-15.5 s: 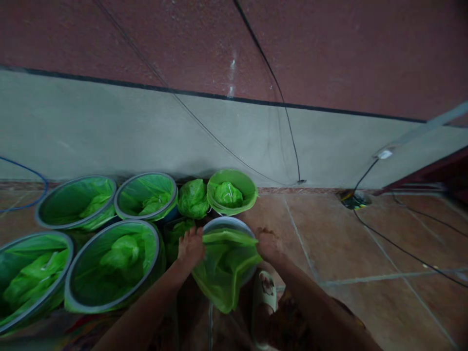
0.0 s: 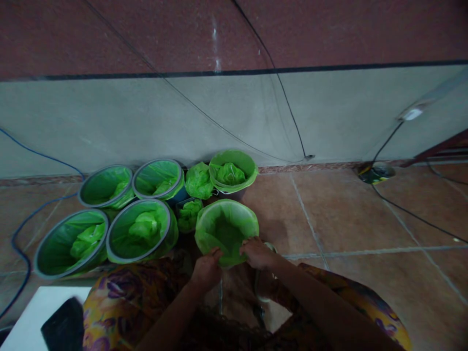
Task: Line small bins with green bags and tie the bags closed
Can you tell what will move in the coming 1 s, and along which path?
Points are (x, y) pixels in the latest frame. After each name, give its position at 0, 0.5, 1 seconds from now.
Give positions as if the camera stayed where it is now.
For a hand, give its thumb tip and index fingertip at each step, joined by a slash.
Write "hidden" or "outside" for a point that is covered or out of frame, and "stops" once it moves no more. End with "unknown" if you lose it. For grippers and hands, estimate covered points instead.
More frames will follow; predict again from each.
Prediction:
right hand: (249, 260)/(243, 259) (245, 247)/(243, 250) (239, 267)/(234, 266)

